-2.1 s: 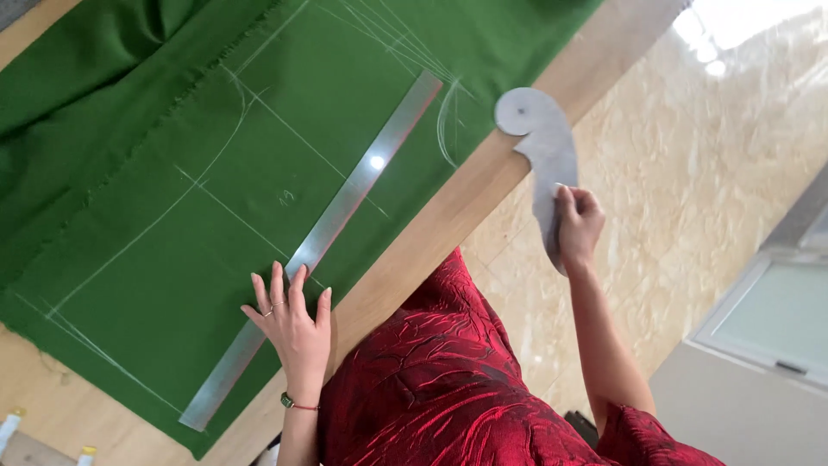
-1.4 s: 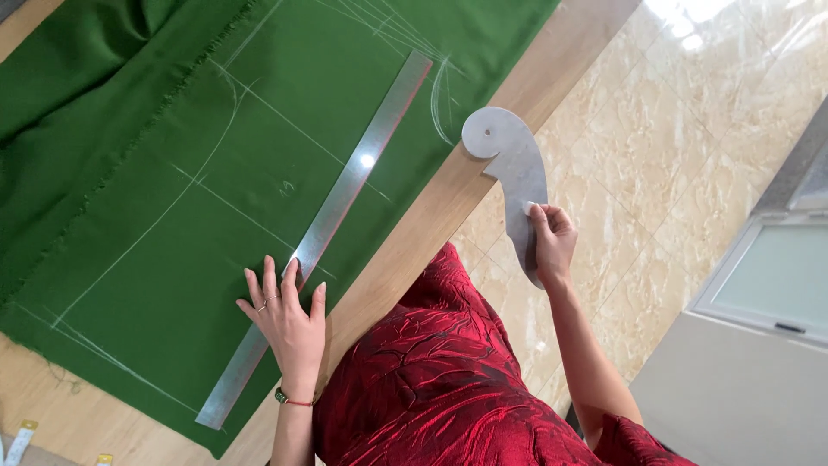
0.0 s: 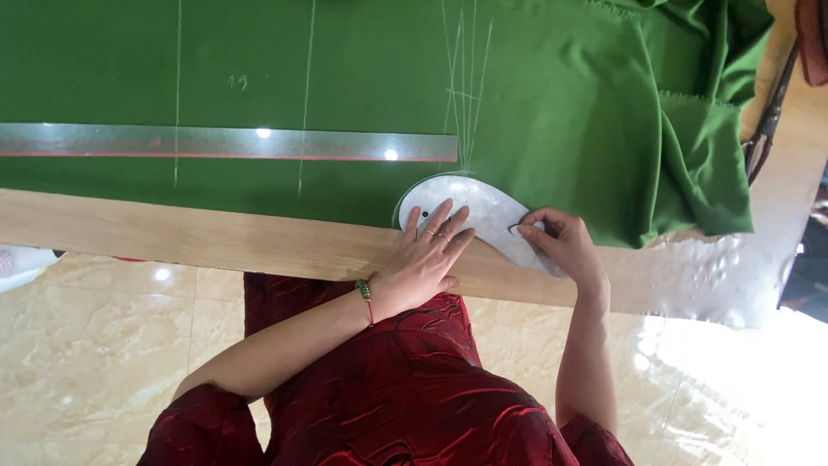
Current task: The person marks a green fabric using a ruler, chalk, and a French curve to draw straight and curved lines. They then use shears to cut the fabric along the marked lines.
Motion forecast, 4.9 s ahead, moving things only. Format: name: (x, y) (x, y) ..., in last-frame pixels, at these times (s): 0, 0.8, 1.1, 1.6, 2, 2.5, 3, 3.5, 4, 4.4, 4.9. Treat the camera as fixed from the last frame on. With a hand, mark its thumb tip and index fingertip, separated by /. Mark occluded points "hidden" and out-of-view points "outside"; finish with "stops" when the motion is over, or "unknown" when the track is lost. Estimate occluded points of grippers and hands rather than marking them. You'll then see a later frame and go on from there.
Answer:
silver French curve: (489, 216) (482, 207) (483, 202) (483, 201) (482, 201) (482, 202) (478, 203) (478, 202) (475, 204) (473, 214) (484, 223)
small white tailor's chalk: (515, 229) (508, 217) (507, 212) (505, 210) (503, 209) (504, 204) (457, 165) (465, 169) (461, 171) hidden hidden
left hand: (454, 283)/(471, 232) (449, 281)/(464, 234) (450, 278)/(461, 232) (448, 276)/(460, 231) (447, 276)/(459, 231) (446, 275)/(459, 230) (445, 270)/(455, 221) (446, 266)/(455, 218) (447, 270)/(457, 220) (447, 281)/(460, 222) (449, 283)/(459, 220)
right hand: (518, 233)/(521, 226) (512, 222)/(516, 217) (510, 215)/(516, 209) (506, 211)/(514, 206) (505, 209)/(513, 205) (505, 204)/(513, 201) (461, 172)/(463, 163) (467, 175)/(471, 168) (462, 175)/(461, 170) (423, 182)/(424, 182) (398, 220)/(405, 218)

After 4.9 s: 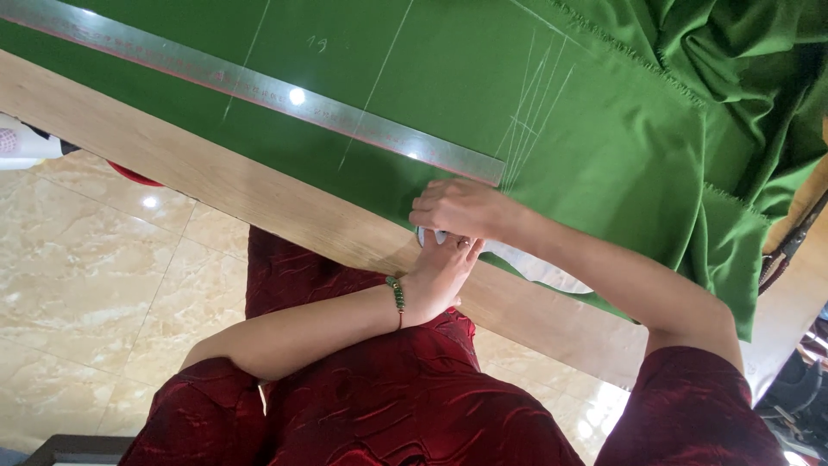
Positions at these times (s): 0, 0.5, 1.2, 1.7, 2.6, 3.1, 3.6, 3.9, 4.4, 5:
silver French curve: (507, 251) (505, 243) (509, 232) (580, 239) (627, 242) stops
long clear ruler with red edge: (248, 85) (248, 85) (248, 85) (248, 85) (275, 94) (285, 113) outside outside hidden hidden
small white tailor's chalk: hidden hidden (529, 236) (591, 257) (478, 287) (493, 294) (492, 289) (493, 290) (553, 239) (549, 247)
left hand: (450, 298)/(479, 240) (449, 300)/(479, 242) (445, 296)/(476, 240) (394, 263)/(417, 225) (259, 123)/(268, 107) (259, 115)/(244, 77) outside outside (219, 99)/(201, 39) (345, 209)/(334, 164)
right hand: (422, 222)/(429, 223) (458, 198)/(459, 202) (526, 247)/(532, 240) (592, 260)/(591, 264) (484, 290)/(479, 294) (492, 296)/(493, 298) (490, 291)/(483, 297) (491, 292)/(491, 293) (556, 244)/(552, 251) (766, 319)/(767, 318)

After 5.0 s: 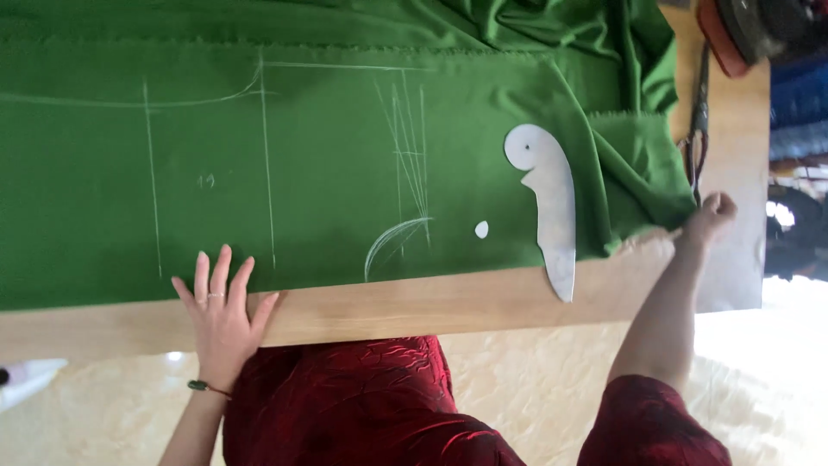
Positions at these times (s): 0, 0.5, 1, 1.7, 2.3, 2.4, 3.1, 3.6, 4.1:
large dark tailor's shears: (699, 123) (699, 125) (744, 209) (22, 377) outside outside outside outside outside
green fabric with chalk lines: (298, 129) (298, 129) (298, 129) (298, 129) (298, 129) (298, 129) (298, 129) (289, 193) (288, 202)
left hand: (277, 295)/(251, 264) (275, 295)/(247, 269) (275, 297)/(241, 267) (26, 335)/(1, 319) outside outside outside outside outside
right hand: (715, 190)/(717, 189) (686, 180)/(702, 173) (739, 219)/(746, 213) (233, 337)/(243, 297) (6, 444)/(74, 385) outside/(38, 401) outside outside outside

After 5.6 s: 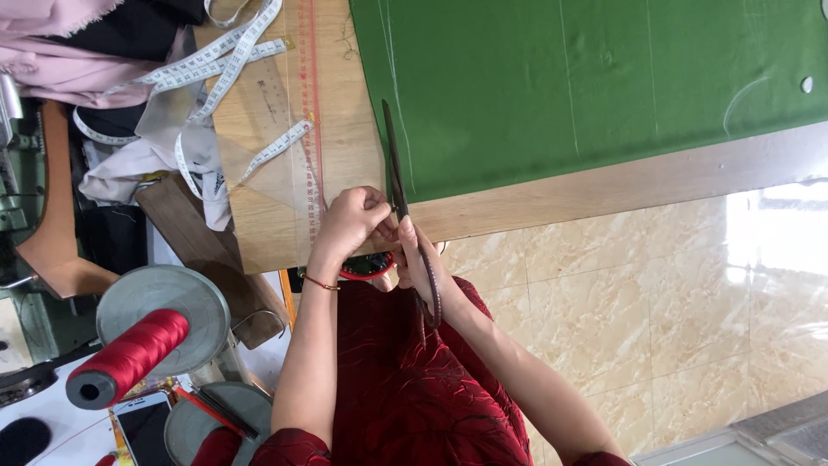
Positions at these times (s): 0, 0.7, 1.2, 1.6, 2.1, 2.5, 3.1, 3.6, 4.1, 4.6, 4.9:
large dark tailor's shears: (402, 214) (394, 185) (389, 163) (389, 156) (383, 130) (382, 108) (379, 82) (387, 87) (486, 259) (612, 257) (640, 235)
green fabric with chalk lines: (615, 71) (610, 69) (609, 67) (610, 66) (610, 66) (610, 64) (608, 62) (612, 63) (611, 34) stops
left hand: (391, 210)/(392, 215) (378, 213)/(380, 218) (375, 217)/(375, 223) (375, 217)/(374, 223) (372, 222)/(372, 229) (376, 221)/(373, 227) (376, 221)/(374, 227) (375, 220)/(375, 225) (384, 204)/(371, 197) (569, 195)/(559, 171) (619, 186)/(608, 162)
right hand: (406, 218)/(389, 242) (399, 187)/(383, 219) (392, 163)/(377, 197) (391, 152)/(375, 190) (382, 127)/(370, 167) (380, 104)/(371, 148) (375, 82)/(371, 128) (385, 87)/(377, 133) (486, 277)/(475, 280) (620, 286)/(604, 277) (665, 265)/(629, 258)

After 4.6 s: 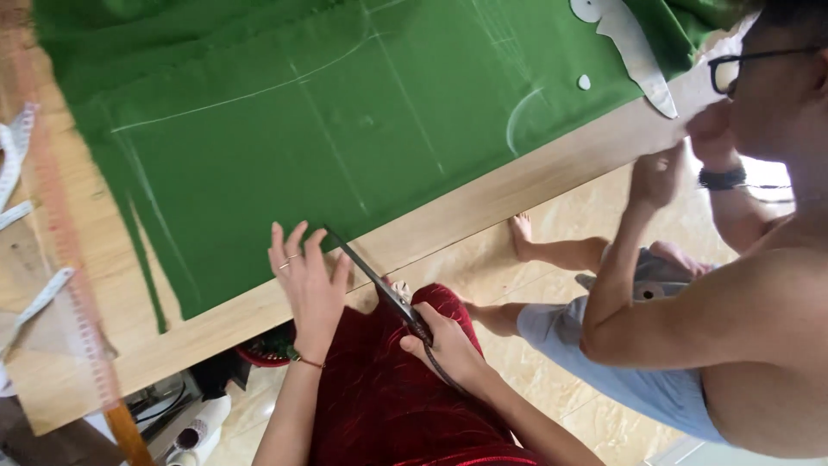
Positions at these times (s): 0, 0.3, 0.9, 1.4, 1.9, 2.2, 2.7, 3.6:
large dark tailor's shears: (399, 306) (414, 278) (466, 209) (523, 164) (525, 180) (570, 174) (614, 184) (585, 243)
left hand: (343, 256)/(322, 238) (391, 234)/(374, 215) (409, 175)/(398, 157) (513, 167)/(502, 149) (524, 167)/(518, 142) (527, 169)/(518, 150) (569, 179)/(566, 165) (581, 140)/(569, 141)
right hand: (397, 339)/(408, 325) (424, 308)/(425, 299) (484, 227)/(472, 229) (550, 183)/(535, 187) (549, 208)/(533, 183) (585, 190)/(567, 183) (639, 192)/(595, 204) (709, 291)/(693, 280)

